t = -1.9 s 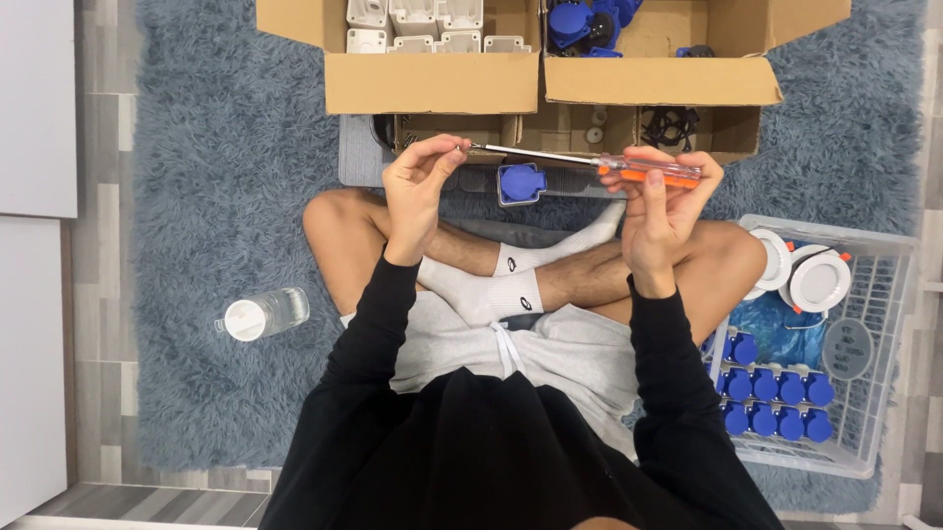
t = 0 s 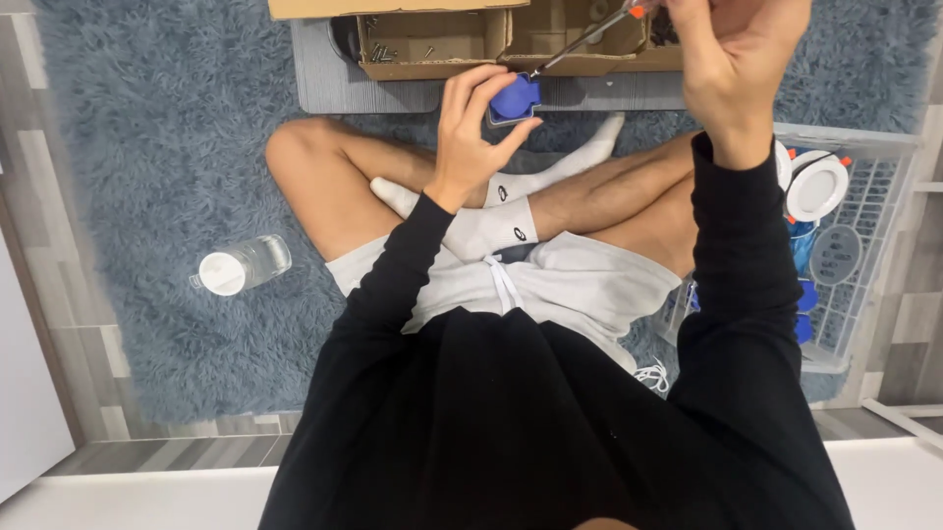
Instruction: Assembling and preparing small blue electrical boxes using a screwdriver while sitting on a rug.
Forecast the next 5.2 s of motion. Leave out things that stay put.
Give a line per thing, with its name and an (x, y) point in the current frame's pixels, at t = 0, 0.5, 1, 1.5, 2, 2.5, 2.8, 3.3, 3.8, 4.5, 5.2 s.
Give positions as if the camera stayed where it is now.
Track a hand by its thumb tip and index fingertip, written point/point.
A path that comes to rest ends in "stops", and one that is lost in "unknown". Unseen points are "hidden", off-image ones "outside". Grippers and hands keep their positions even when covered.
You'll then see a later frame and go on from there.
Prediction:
orange-handled screwdriver: hidden outside (562, 8) (569, 4) (558, 2) (557, 11) (561, 14) (550, 24) (553, 7) (549, 16) (545, 20)

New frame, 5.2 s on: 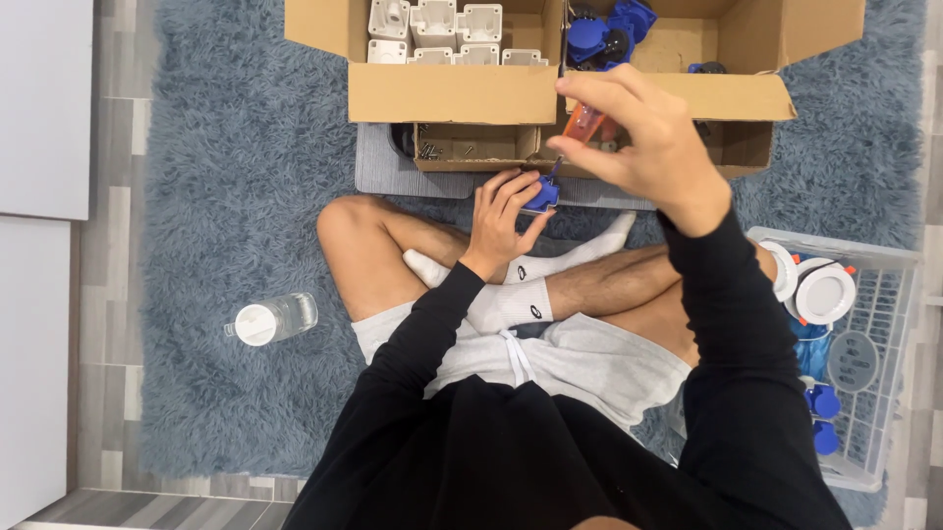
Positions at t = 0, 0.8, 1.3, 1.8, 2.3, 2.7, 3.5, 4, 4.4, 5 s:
orange-handled screwdriver: (569, 141) (567, 146) (573, 153) (577, 155) (521, 147) (507, 150) (599, 165) (605, 169) (618, 178) (637, 190)
small metal screw: hidden hidden hidden hidden hidden hidden (475, 159) (478, 165) (482, 183) (529, 213)
left hand: (550, 210)/(540, 184) (549, 210)/(539, 184) (550, 211)/(540, 185) (551, 213)/(540, 186) (554, 214)/(543, 185) (552, 214)/(541, 186) (472, 161)/(473, 148) (477, 164)/(481, 154) (480, 183)/(486, 171) (520, 217)/(529, 204)
right hand: (556, 140)/(563, 80) (561, 143)/(560, 84) (577, 158)/(575, 97) (568, 154)/(599, 95) (536, 148)/(571, 111) (520, 152)/(547, 122) (640, 164)/(690, 143) (655, 164)/(698, 147) (679, 173)/(724, 150) (675, 190)/(763, 127)

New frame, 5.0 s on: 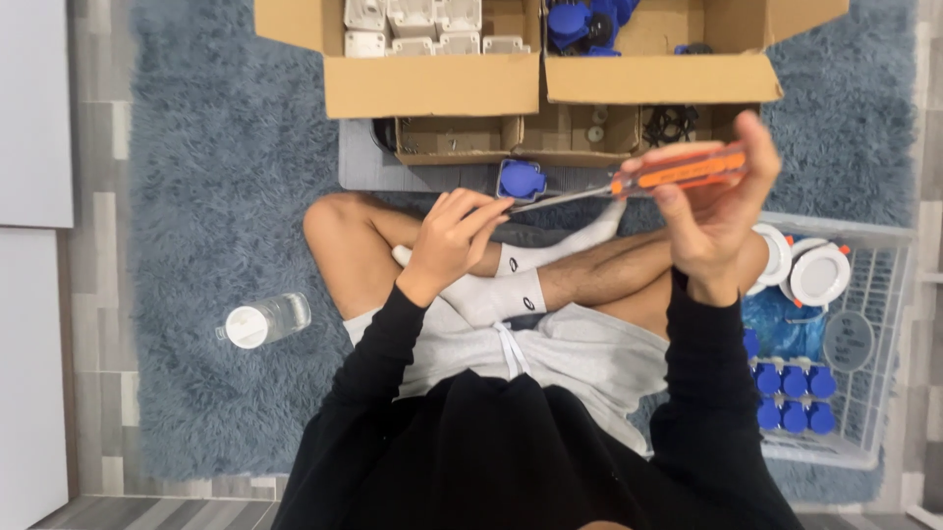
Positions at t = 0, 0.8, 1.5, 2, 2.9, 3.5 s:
orange-handled screwdriver: (617, 185) (590, 174) (574, 179) (574, 185) (557, 190) (549, 184)
small metal screw: (510, 211) (531, 193) (523, 200) (520, 214) (530, 232) hidden
left hand: (503, 214)/(511, 201) (538, 201)/(533, 172) (542, 198)/(533, 176) stops
right hand: (657, 184)/(742, 119) (610, 182)/(662, 132) (599, 180)/(639, 122) (594, 181)/(634, 134) (563, 176)/(581, 132) (575, 180)/(560, 112)

